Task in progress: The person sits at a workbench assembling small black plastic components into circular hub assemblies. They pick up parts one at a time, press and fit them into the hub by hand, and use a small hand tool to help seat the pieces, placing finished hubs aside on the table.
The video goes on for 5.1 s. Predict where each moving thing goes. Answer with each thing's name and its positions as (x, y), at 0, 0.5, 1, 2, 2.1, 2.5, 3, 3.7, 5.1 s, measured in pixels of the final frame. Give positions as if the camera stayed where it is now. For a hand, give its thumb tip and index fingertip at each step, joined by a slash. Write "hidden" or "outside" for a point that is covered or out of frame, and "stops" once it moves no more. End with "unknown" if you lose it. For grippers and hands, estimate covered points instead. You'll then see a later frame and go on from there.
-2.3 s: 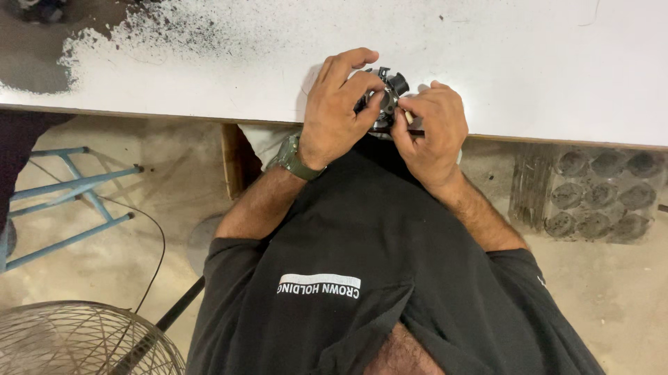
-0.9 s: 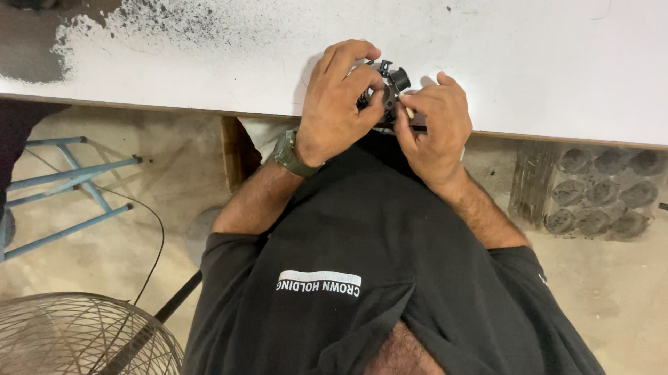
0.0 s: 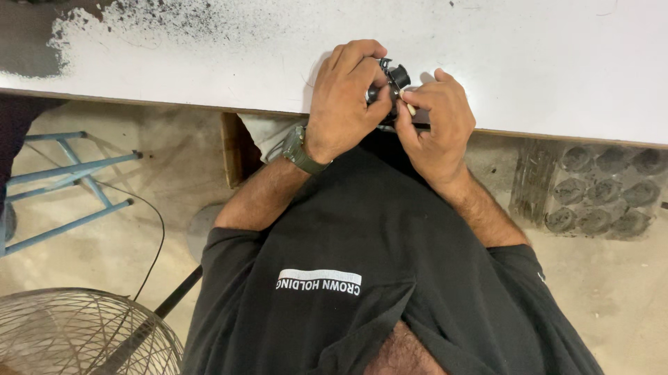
small scraper tool with cream handle: (408, 104) (408, 104) (405, 102) (409, 91) (411, 86) (414, 91) (399, 103) (402, 102) (513, 43)
black spoked hub with silver centre: (382, 92) (378, 90) (377, 92) (376, 94) (376, 93) (382, 91) (384, 95) (383, 94) outside
left hand: (384, 92)/(376, 87) (379, 89)/(371, 88) (378, 88)/(373, 88) (373, 81)/(369, 67) (371, 81)/(368, 65) (367, 80)/(368, 70) (371, 81)/(373, 70) (364, 89)/(366, 75) unknown
right hand: (402, 99)/(409, 96) (401, 102)/(409, 97) (399, 97)/(404, 94) (403, 89)/(411, 85) (404, 87)/(413, 83) (406, 86)/(413, 84) (395, 103)/(401, 97) (396, 99)/(401, 93) (506, 52)/(520, 45)

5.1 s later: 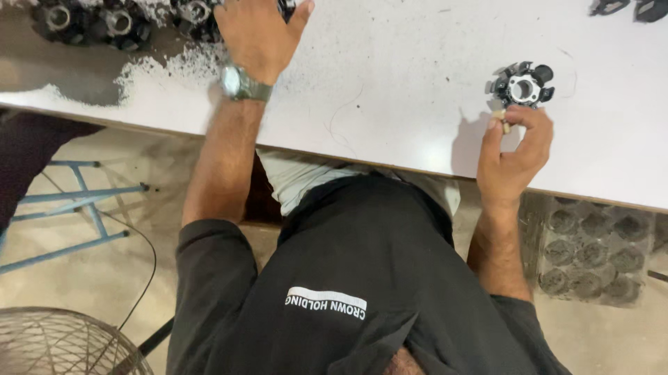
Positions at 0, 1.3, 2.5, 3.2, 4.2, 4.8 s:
small scraper tool with cream handle: (501, 118) (423, 138) (418, 143) (418, 141) (418, 141) (433, 136)
black spoked hub with silver centre: (522, 87) (554, 84) stops
right hand: (496, 124)/(507, 120) (417, 136)/(425, 132) (413, 141)/(420, 133) (413, 140)/(418, 132) (411, 137)/(417, 132) (428, 137)/(438, 131)

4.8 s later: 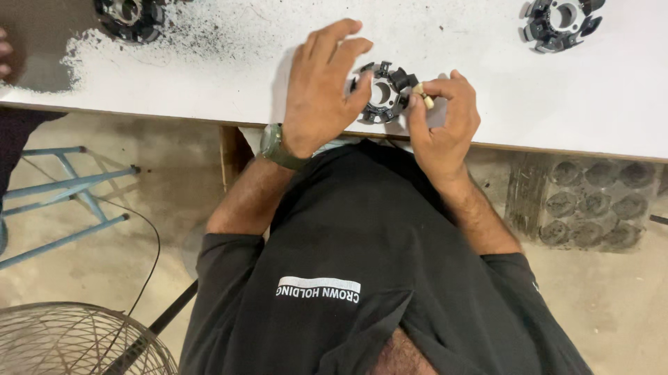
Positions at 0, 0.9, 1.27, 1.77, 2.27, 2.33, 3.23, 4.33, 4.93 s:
small scraper tool with cream handle: (423, 95) (413, 96) (403, 108) (399, 111) (397, 110) (397, 110) (486, 79) (429, 108) (410, 111)
black spoked hub with silver centre: (382, 93) (379, 101) (380, 106) (379, 105) (377, 106) (377, 105) (502, 44) stops
black spoked hub with silver centre: hidden outside outside hidden hidden hidden outside (390, 98) (389, 97)
left hand: (366, 75)/(363, 53) (382, 87)/(384, 74) (376, 90)/(376, 83) (363, 96)/(363, 86) (364, 96)/(366, 81) (364, 96)/(365, 82) (247, 12)/outside (396, 107)/(393, 91) (383, 101)/(383, 91)
right hand: (418, 95)/(428, 88) (405, 95)/(411, 90) (398, 108)/(402, 100) (392, 110)/(398, 104) (390, 106)/(394, 100) (389, 106)/(393, 100) (482, 84)/(494, 79) (426, 113)/(440, 104) (404, 111)/(413, 102)

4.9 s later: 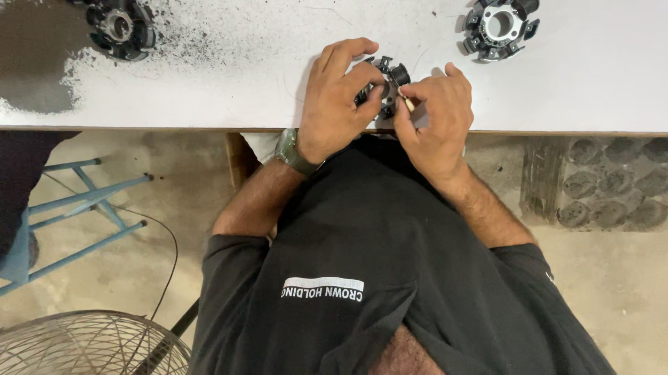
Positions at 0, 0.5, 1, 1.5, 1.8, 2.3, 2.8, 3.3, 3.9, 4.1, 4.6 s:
left hand: (377, 92)/(377, 82) (384, 89)/(377, 89) (375, 89)/(373, 85) (375, 88)/(372, 84) (373, 85)/(366, 80) (373, 88)/(364, 70) (364, 79)/(364, 68) (367, 87)/(371, 72) (366, 102)/(369, 87) (366, 85)/(365, 73) (360, 91)/(362, 72)
right hand: (400, 100)/(407, 91) (401, 98)/(409, 91) (398, 100)/(404, 90) (396, 95)/(397, 89) (399, 99)/(401, 92) (401, 88)/(407, 83) (399, 86)/(405, 82) (399, 87)/(404, 80) (394, 94)/(398, 86) (393, 102)/(398, 97) (388, 100)/(391, 94)

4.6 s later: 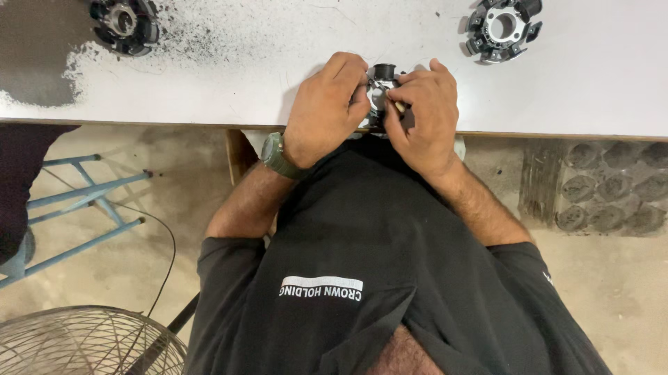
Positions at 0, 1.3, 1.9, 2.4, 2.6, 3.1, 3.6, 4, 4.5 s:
small scraper tool with cream handle: (396, 103) (441, 83) (527, 51) (501, 62) (497, 69) (425, 90) (420, 82) (420, 97) (416, 101)
black spoked hub with silver centre: (379, 97) (424, 77) (514, 32) (508, 37) stops
black spoked hub with silver centre: (125, 23) (125, 23) (243, 12) (396, 55) (402, 69) (389, 86) (383, 85) (385, 89) (384, 94)
left hand: (362, 91)/(364, 71) (244, 57)/(240, 55) (285, 54)/outside (392, 101)/(396, 7) (401, 111)/(403, 25) (399, 93)/(387, 87) (340, 109)/(335, 88) (389, 92)/(385, 71) (390, 97)/(382, 86)
right hand: (389, 100)/(393, 94) (432, 79)/(439, 75) (521, 53)/(535, 47) (496, 67)/(510, 60) (491, 73)/(504, 68) (420, 90)/(427, 81) (410, 80)/(419, 73) (415, 99)/(424, 88) (411, 103)/(419, 94)

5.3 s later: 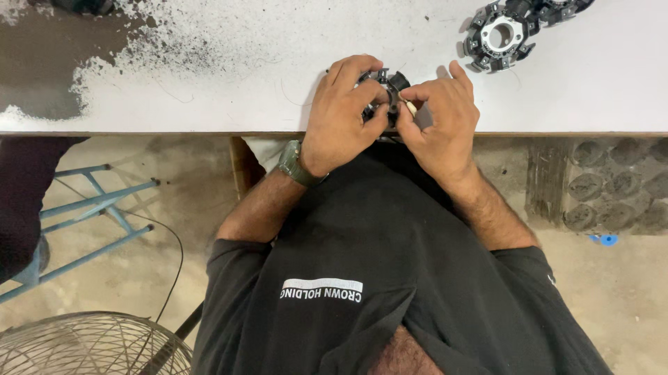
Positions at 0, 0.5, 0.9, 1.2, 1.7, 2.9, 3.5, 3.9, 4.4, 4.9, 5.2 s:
small scraper tool with cream handle: (408, 105) (412, 104) (409, 105) (409, 108) (417, 103) (417, 96) (419, 94) (414, 98) (408, 107) (407, 107) (403, 106)
left hand: (381, 110)/(379, 101) (382, 99)/(375, 96) (378, 97)/(373, 94) (377, 97)/(374, 93) (370, 87)/(363, 79) (382, 93)/(378, 76) (373, 83)/(374, 75) (378, 90)/(381, 77) (378, 90)/(375, 83) (370, 97)/(370, 85) (370, 99)/(370, 87)
right hand: (404, 103)/(410, 97) (407, 105)/(415, 98) (404, 105)/(412, 99) (403, 104)/(406, 99) (415, 98)/(421, 94) (412, 92)/(416, 87) (412, 93)/(418, 87) (408, 98)/(415, 92) (402, 106)/(408, 100) (400, 105)/(405, 99) (397, 104)/(400, 96)

